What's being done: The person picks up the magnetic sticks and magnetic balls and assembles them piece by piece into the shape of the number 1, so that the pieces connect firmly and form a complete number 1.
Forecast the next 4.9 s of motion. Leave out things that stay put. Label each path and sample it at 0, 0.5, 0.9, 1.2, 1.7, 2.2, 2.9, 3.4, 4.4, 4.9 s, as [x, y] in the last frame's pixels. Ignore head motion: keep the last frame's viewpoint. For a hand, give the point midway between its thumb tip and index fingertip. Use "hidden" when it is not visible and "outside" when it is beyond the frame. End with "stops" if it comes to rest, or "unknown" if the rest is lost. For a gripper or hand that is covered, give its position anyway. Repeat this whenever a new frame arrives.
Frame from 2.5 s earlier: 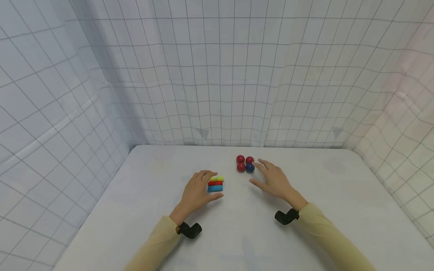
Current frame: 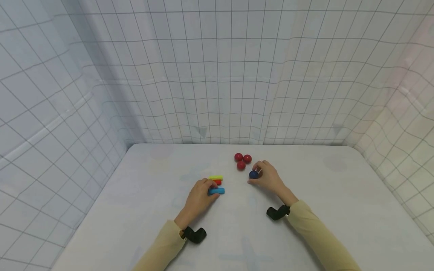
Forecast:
light blue magnetic stick: [217, 191] [224, 191] [229, 189] [233, 187] [237, 186] [239, 185] [241, 182] [243, 181] stops
left hand: [211, 192] [219, 192] [224, 190] [228, 188] [232, 187] [234, 185] [236, 182] [237, 181] stops

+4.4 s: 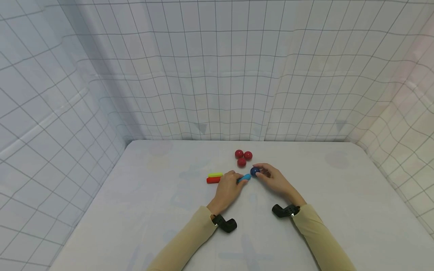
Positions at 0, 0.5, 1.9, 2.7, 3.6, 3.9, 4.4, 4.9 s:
left hand: [239, 179] [239, 178] [241, 179] [244, 178] [237, 163] [238, 161] [239, 163] [240, 164]

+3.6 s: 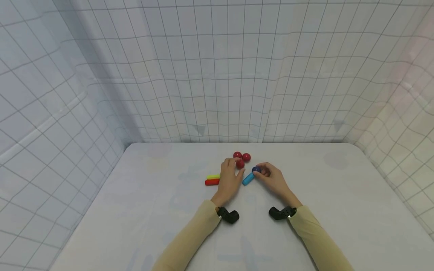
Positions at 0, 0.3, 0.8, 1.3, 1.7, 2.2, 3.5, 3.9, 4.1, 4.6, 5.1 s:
red magnetic ball: [240, 164] [240, 164] [240, 164] [241, 166] [242, 168] [242, 169] [239, 174] [238, 177] [238, 178] [237, 181] [237, 183]
left hand: [235, 164] [236, 163] [237, 164] [238, 166] [239, 167] [238, 168] [235, 173] [233, 176] [233, 177] [232, 180] [232, 183]

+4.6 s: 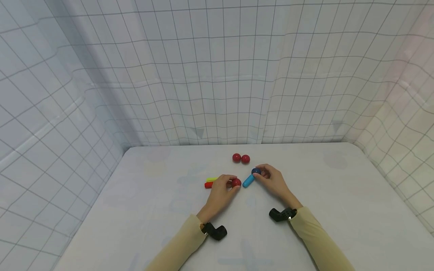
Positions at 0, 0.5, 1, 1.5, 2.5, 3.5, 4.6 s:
red magnetic ball: [237, 183] [237, 185] [238, 186] [239, 186] [240, 187] [241, 187] [245, 187]

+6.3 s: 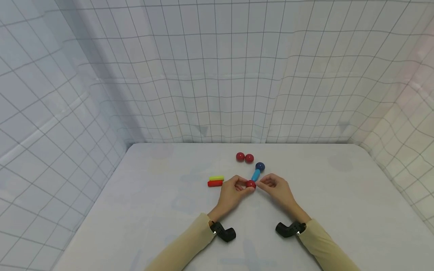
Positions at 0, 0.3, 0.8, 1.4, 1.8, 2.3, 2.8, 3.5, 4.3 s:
left hand: [244, 185] [244, 185] [244, 186] [244, 186] [246, 185] [246, 185] [247, 185] [244, 186] [215, 179]

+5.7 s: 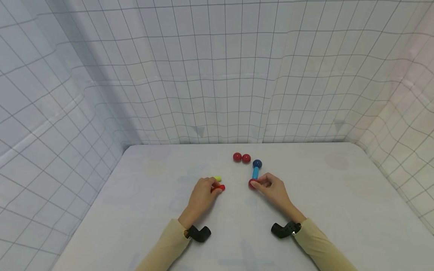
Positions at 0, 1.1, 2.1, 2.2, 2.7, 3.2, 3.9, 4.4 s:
red magnetic stick: [219, 188] [230, 191] [241, 191] [242, 190] [245, 189] [247, 189] stops
left hand: [214, 188] [225, 193] [236, 193] [237, 193] [239, 191] [242, 191] stops

